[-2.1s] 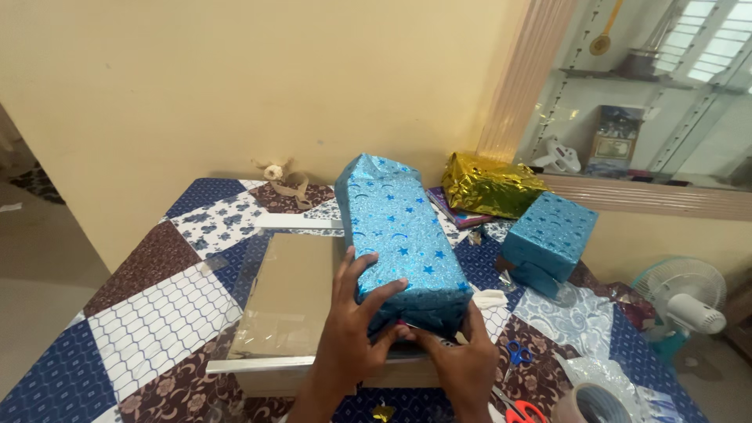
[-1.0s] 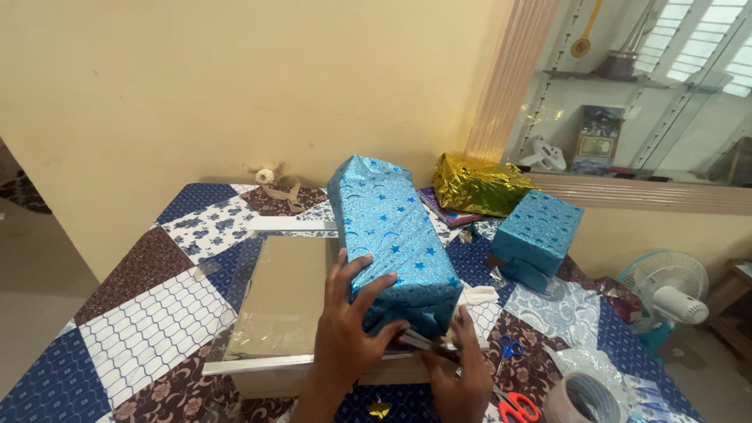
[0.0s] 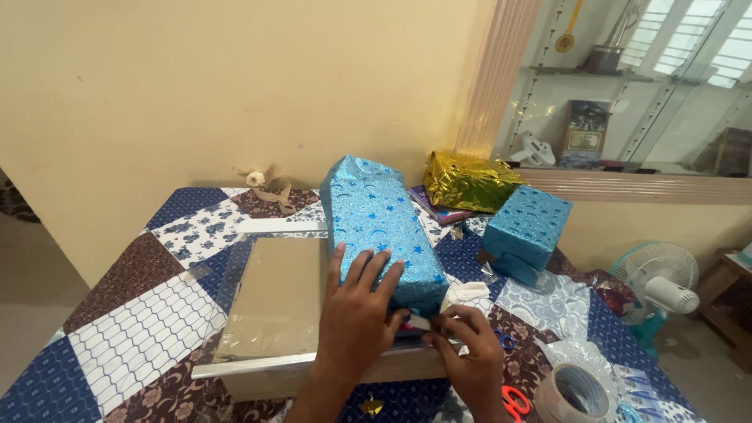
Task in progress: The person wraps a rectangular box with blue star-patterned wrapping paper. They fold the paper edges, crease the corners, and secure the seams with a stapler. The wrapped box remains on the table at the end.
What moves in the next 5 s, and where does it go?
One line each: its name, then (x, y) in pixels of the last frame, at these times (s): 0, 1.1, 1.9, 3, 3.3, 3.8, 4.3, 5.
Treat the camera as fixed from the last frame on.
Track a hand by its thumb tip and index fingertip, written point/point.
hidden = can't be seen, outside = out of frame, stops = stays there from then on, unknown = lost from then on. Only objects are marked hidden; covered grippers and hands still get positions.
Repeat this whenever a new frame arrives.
long box in blue star wrapping paper: (382, 243) (381, 238) (378, 239) (357, 252) (374, 279) (372, 283) (374, 280) (346, 277)
small pink and silver stapler: (428, 328) (434, 326) (431, 321) (466, 319) (475, 318) (520, 321) (517, 323) (513, 312)
left hand: (405, 314)/(400, 264) (414, 320)/(401, 263) (409, 314)/(400, 270) (354, 277)/(347, 279) (303, 277)/(300, 287) (305, 253)/(289, 240) (414, 299)/(383, 259) (324, 241)/(320, 247)
right hand: (428, 337)/(435, 320) (428, 326)/(438, 302) (426, 326)/(435, 306) (468, 326)/(463, 320) (476, 327)/(469, 323) (517, 324)/(507, 323) (514, 326)/(505, 326) (478, 309)/(489, 308)

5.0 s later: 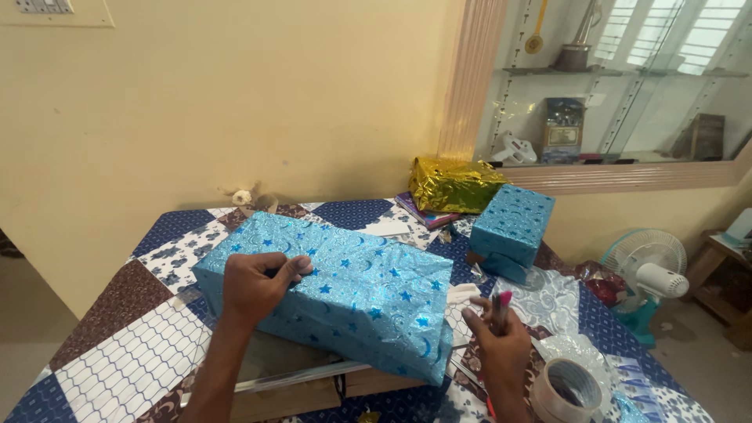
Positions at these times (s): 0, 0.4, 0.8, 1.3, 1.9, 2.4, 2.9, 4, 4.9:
long box in blue star wrapping paper: (331, 291) (330, 291) (326, 308) (329, 298) (316, 290) (313, 292) (310, 292) (322, 288) (327, 288)
small pink and silver stapler: (501, 313) (463, 265) (472, 303) (474, 349) (395, 345) (404, 349) (406, 361) (411, 261) (352, 282)
left hand: (305, 258)/(303, 264) (297, 248)/(296, 262) (263, 238)/(266, 260) (264, 211)/(267, 233) (305, 363)/(304, 349) (325, 372)/(314, 360) (311, 346)/(317, 309) (299, 322)/(290, 283) (262, 408)/(280, 361)
right hand: (466, 312)/(476, 310) (440, 276)/(457, 280) (443, 310)/(451, 303) (448, 336)/(453, 343) (380, 357)/(383, 375) (374, 361)/(382, 359) (368, 361)/(386, 362) (388, 272)/(387, 259) (344, 299)/(337, 272)

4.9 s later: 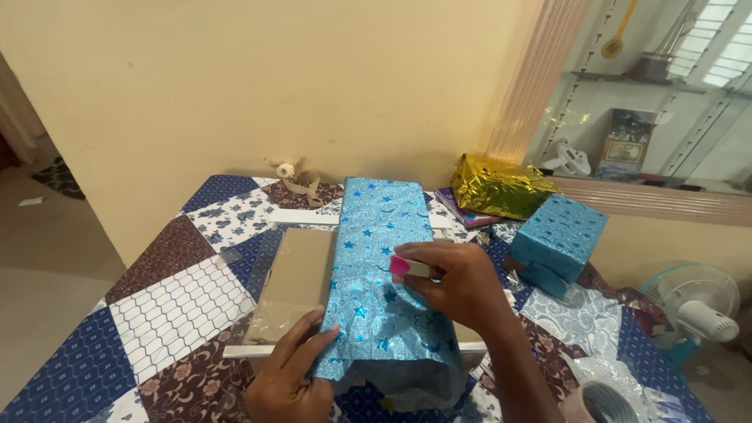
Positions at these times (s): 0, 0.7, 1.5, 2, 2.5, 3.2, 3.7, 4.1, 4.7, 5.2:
long box in blue star wrapping paper: (385, 270) (384, 267) (387, 262) (388, 255) stops
small pink and silver stapler: (411, 268) (402, 280) (398, 283) (403, 270) (404, 270) (403, 271) (408, 271) (483, 294) (454, 314) (480, 317)
left hand: (310, 374)/(331, 332) (302, 317)/(298, 295) (351, 292)/(350, 260) (344, 298)/(331, 247) (323, 348)/(308, 326) (377, 319)/(352, 290) (385, 333)/(342, 295) (388, 332)/(357, 307) (414, 319)/(411, 307) (410, 332)/(419, 311)
right hand: (401, 283)/(398, 257) (388, 297)/(404, 271) (385, 301)/(387, 260) (390, 286)/(407, 260) (389, 285)/(406, 261) (389, 287)/(406, 262) (394, 282)/(413, 262) (442, 292)/(464, 293) (428, 315)/(447, 317) (451, 307)/(443, 315)

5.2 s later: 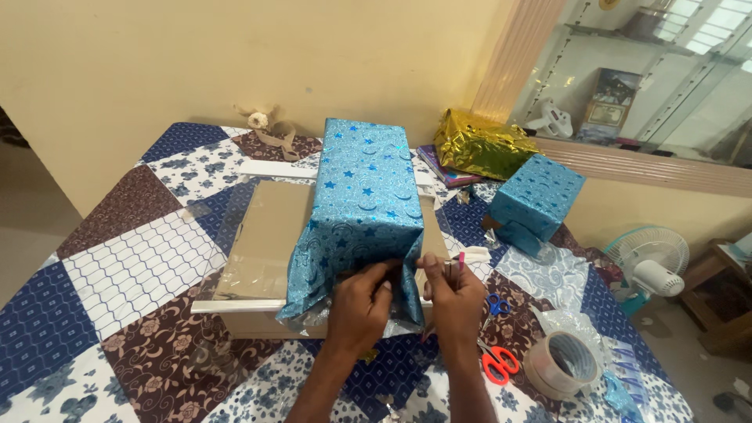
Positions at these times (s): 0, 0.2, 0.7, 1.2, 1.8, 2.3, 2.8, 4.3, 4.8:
long box in blue star wrapping paper: (367, 206) (365, 205) (361, 203) (362, 202) (368, 203) (366, 203) (369, 204) (361, 189) (361, 190)
small pink and silver stapler: (456, 268) (447, 270) (444, 266) (440, 262) (432, 260) (432, 263) (453, 253) (356, 265) (362, 268)
left hand: (385, 283)/(395, 263) (404, 283)/(399, 277) (397, 281)/(392, 280) (408, 281)/(397, 276) (414, 278)/(399, 257) (407, 283)/(400, 264) (411, 309)/(405, 286) (323, 249)/(341, 196) (332, 257)/(340, 196)
right hand: (428, 258)/(419, 266) (423, 261)/(411, 273) (417, 261)/(417, 272) (419, 261)/(419, 255) (415, 265)/(419, 261) (415, 270)/(416, 260) (432, 248)/(432, 250) (370, 265)/(368, 250) (370, 276)/(373, 262)

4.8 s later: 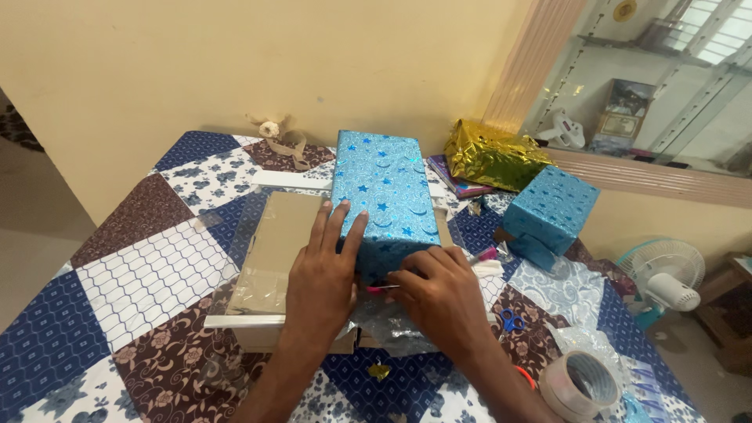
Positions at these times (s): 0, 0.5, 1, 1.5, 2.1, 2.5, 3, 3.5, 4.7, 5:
small pink and silver stapler: (383, 288) (384, 282) (392, 279) (392, 276) (392, 272) (408, 289) (418, 305) (429, 331) (495, 261) (477, 256)
left hand: (352, 275)/(362, 214) (348, 276)/(362, 214) (357, 292)/(365, 211) (359, 286)/(364, 214) (359, 282)/(362, 210) (359, 281)/(363, 210) (340, 275)/(316, 246) (337, 274)/(318, 269) (328, 278)/(310, 261) (325, 278)/(311, 284)
right hand: (391, 296)/(395, 281) (386, 286)/(397, 266) (385, 286)/(417, 217) (385, 288)/(411, 220) (383, 282)/(411, 216) (417, 294)/(444, 223) (439, 320)/(459, 308) (472, 341)/(473, 337) (437, 290)/(466, 277) (427, 279)/(456, 280)

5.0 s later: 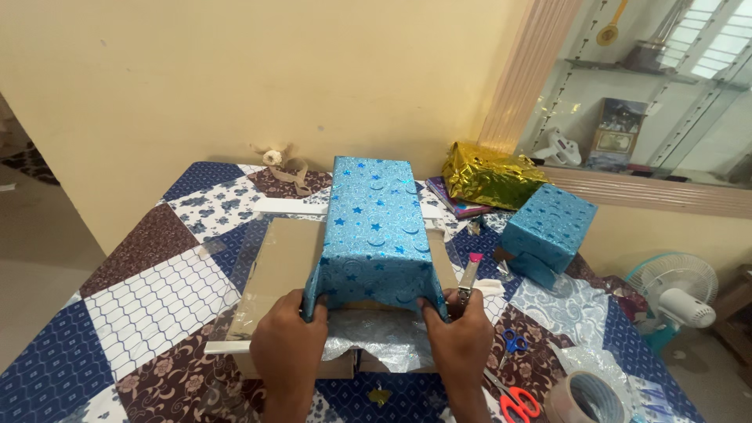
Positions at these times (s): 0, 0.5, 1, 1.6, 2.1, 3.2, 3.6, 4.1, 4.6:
long box in blue star wrapping paper: (376, 235) (377, 235) (376, 236) (384, 248) (375, 254) (382, 259) stops
small pink and silver stapler: (468, 277) (466, 271) (451, 281) (458, 356) (463, 407) (491, 391) (514, 346) (486, 317) (484, 321)
left hand: (320, 302)/(306, 308) (325, 302)/(308, 295) (320, 299)/(310, 310) (341, 325)/(296, 280) outside/(394, 408) (403, 362)/(397, 325) (410, 359)/(409, 333) (412, 360)/(416, 337) (416, 349)/(412, 315)
right hand: (420, 301)/(448, 301) (419, 295)/(450, 295) (414, 299)/(438, 303) (461, 338)/(476, 335) (434, 405)/(448, 392) (453, 374)/(482, 362) (468, 345)/(488, 336) (440, 330)/(473, 327) (439, 326)/(456, 322)

